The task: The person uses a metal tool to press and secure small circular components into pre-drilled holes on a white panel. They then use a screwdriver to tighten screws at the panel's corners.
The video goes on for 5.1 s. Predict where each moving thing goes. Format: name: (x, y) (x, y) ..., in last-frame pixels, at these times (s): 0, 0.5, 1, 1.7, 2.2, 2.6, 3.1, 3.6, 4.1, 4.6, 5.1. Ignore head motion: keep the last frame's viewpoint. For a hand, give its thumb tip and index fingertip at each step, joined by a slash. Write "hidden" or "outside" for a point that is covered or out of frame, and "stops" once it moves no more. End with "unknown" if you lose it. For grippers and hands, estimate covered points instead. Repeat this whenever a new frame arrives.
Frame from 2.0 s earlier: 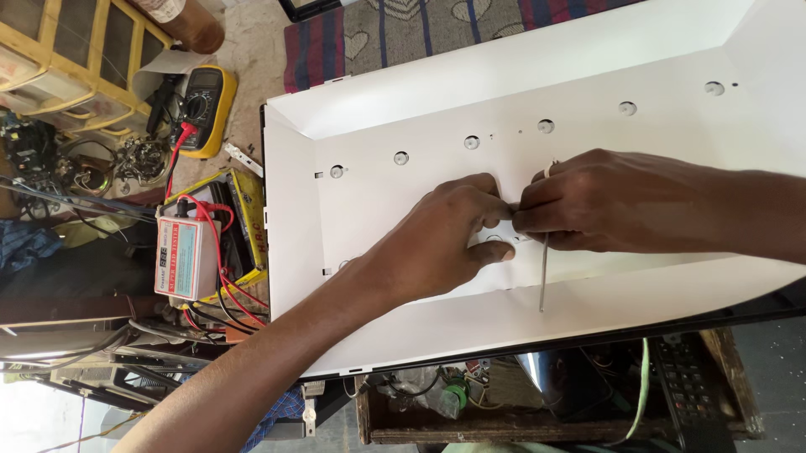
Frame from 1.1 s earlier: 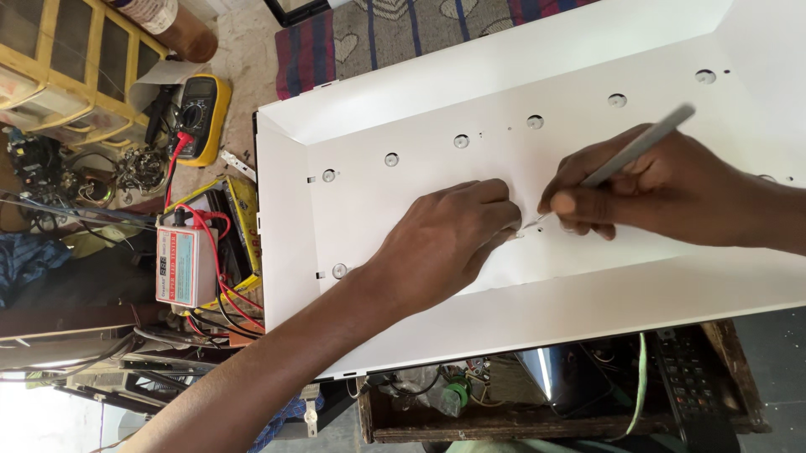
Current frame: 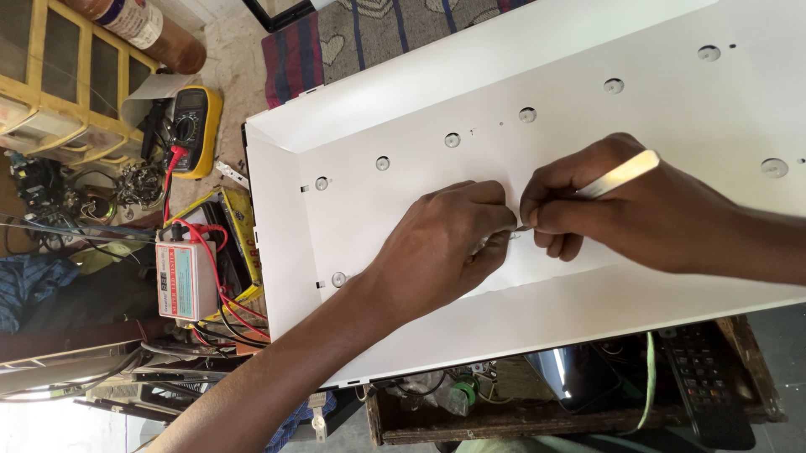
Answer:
metal tweezers: (594, 190) (601, 213) (563, 148) (648, 164) (573, 211) (573, 215) (567, 215) (609, 163) (566, 155) (518, 155) (512, 154)
small white plastic pin: hidden hidden hidden (513, 239) (515, 230) (515, 225) (516, 220) hidden hidden hidden hidden
right hand: (532, 219)/(534, 233) (541, 228)/(531, 237) (518, 183)/(526, 213) (559, 203)/(550, 197) (530, 229)/(527, 226) (532, 231)/(537, 223) (524, 235)/(531, 221) (538, 192)/(524, 187) (532, 216)/(519, 212) (505, 204)/(526, 218) (495, 203)/(532, 221)

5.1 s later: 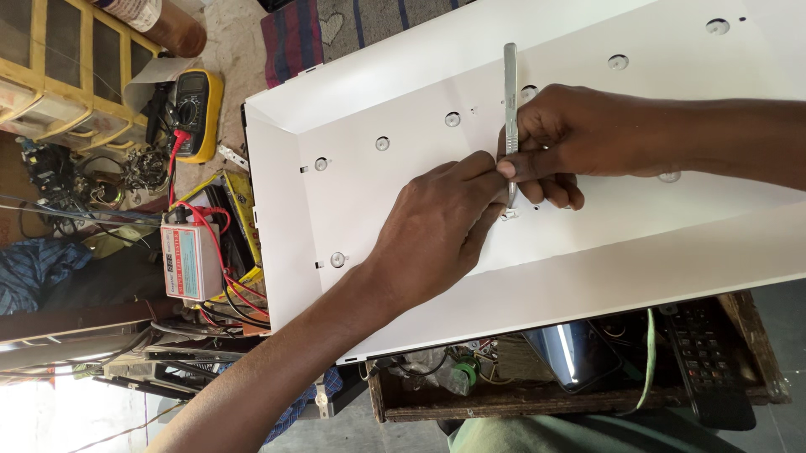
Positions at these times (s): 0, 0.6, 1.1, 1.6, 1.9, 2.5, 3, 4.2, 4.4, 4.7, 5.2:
metal tweezers: (511, 123) (522, 122) (541, 115) (539, 227) (542, 244) (579, 23) (521, 63) (530, 45) (544, 62) (561, 62) (556, 59)
small white plastic pin: hidden (510, 206) (461, 179) (297, 225) hidden hidden hidden hidden hidden hidden hidden
left hand: (503, 206)/(497, 199) (498, 209)/(493, 207) (446, 182)/(448, 175) (285, 236)/(285, 220) (277, 290)/(277, 276) (418, 325)/(425, 300) (448, 138)/(453, 116) (448, 120)/(450, 107) (457, 98)/(451, 103) (461, 98)/(457, 102) (468, 89)/(456, 102)
right hand: (495, 174)/(533, 192) (504, 170)/(533, 189) (499, 150)/(481, 175) (527, 217)/(493, 215) (540, 227)/(488, 223) (516, 75)/(488, 56) (486, 98)/(469, 89) (485, 73)/(464, 64) (500, 82)/(486, 67) (516, 89)/(513, 88) (508, 84)/(511, 92)

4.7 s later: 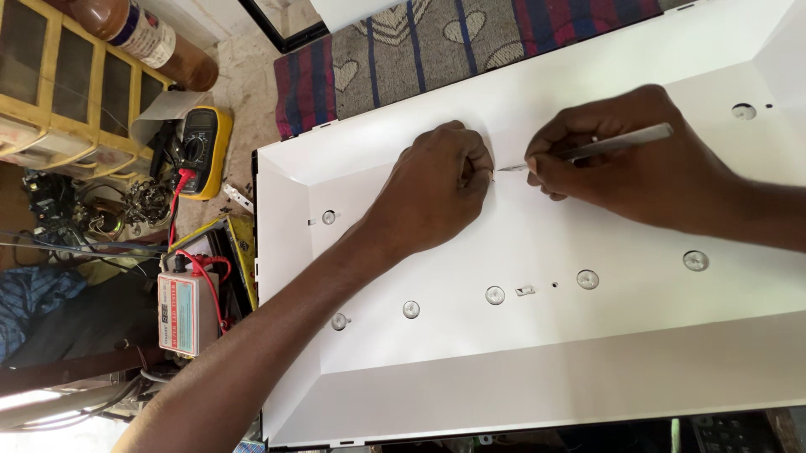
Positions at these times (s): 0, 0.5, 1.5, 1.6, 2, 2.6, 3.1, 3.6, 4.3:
metal tweezers: (589, 148) (585, 148) (586, 165) (589, 164) (577, 173) (584, 172) (573, 104) (554, 96) (552, 94)
left hand: (481, 173)/(477, 176) (489, 163)/(475, 174) (488, 161)/(478, 164) (489, 160)/(479, 164) (489, 159)/(477, 160) (488, 156)/(478, 154) (477, 161)/(472, 173) (474, 168)/(470, 176) (472, 171)/(471, 177)
right hand: (541, 171)/(537, 167) (534, 168)/(536, 174) (530, 166)/(525, 175) (528, 166)/(523, 174) (525, 173)/(525, 180) (531, 179)/(521, 186) (528, 142)/(527, 143) (510, 142)/(515, 152) (509, 141)/(514, 153)

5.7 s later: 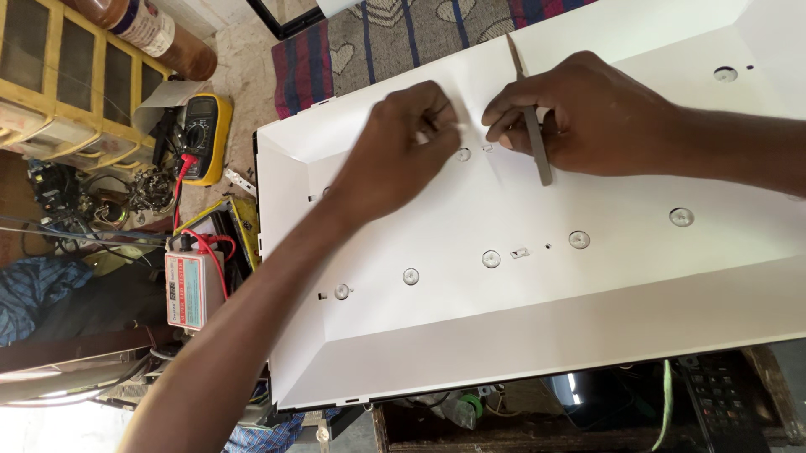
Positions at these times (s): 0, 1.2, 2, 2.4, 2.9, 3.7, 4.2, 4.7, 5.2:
metal tweezers: (529, 111) (478, 125) (477, 141) (441, 172) (439, 183) (424, 183) (391, 184) (379, 193) (372, 207)
small white plastic pin: (461, 128) (442, 205) (392, 217) (367, 228) hidden hidden (316, 238) stops
left hand: (457, 134)/(444, 140) (433, 211)/(440, 191) (386, 221)/(395, 186) (360, 233)/(364, 199) (362, 234)/(373, 212) (365, 229)/(368, 213) (308, 247)/(309, 215) (309, 251)/(310, 224) (311, 244)/(313, 224)
right hand: (508, 148)/(493, 122) (476, 157)/(454, 139) (500, 163)/(450, 157) (436, 205)/(405, 187) (439, 203)/(404, 198) (431, 221)/(396, 203) (396, 217)/(350, 205) (388, 222)/(350, 215) (378, 238)/(347, 229)

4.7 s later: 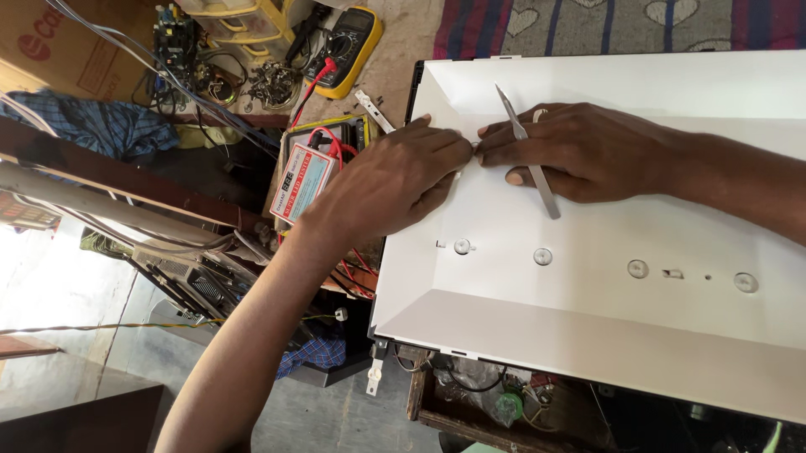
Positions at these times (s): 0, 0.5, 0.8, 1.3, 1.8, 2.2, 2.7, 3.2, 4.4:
metal tweezers: (528, 152) (515, 163) (505, 126) hidden hidden hidden hidden hidden hidden
small white plastic pin: (457, 176) (459, 173) (406, 168) hidden hidden hidden hidden hidden hidden
wooden drawer of clutter: (607, 418) (607, 418) (607, 418) (607, 418) (619, 429) (623, 411) (644, 384) (726, 402) (726, 402)
left hand: (449, 179)/(463, 154) (452, 174)/(464, 156) (396, 180)/(398, 163) outside (536, 449)/(538, 439) (549, 439)/(547, 424) (553, 375)/(552, 360) (579, 402)/(569, 396) outside
right hand: (521, 184)/(487, 164) (507, 196)/(477, 176) (490, 165)/(462, 151) (783, 194)/(764, 198) outside outside outside outside outside

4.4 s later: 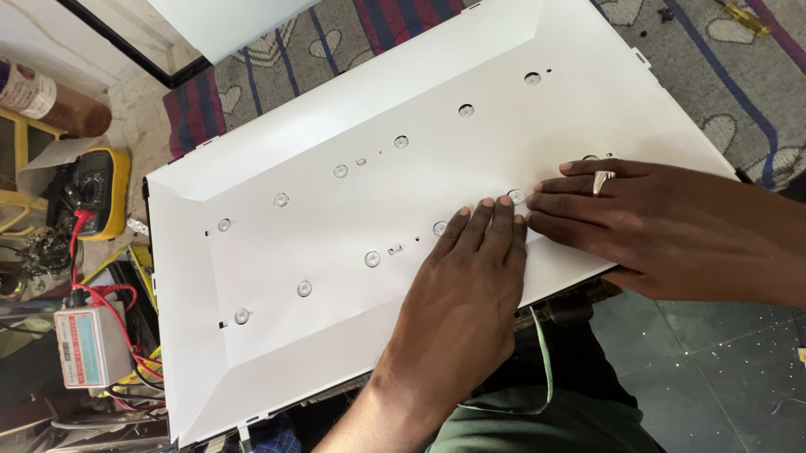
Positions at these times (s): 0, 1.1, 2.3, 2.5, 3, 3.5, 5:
left hand: (486, 282)/(511, 216) (595, 235)/(583, 171) (534, 144)/(520, 87) (536, 141)/(523, 85) (540, 141)/(525, 86) (530, 141)/(522, 83) (361, 193)/(364, 148)
right hand: (600, 274)/(533, 221) (652, 251)/(617, 179) (596, 109)/(561, 94) (588, 112)/(557, 95) (588, 116)/(558, 96) (585, 122)/(565, 95) (458, 174)/(416, 142)

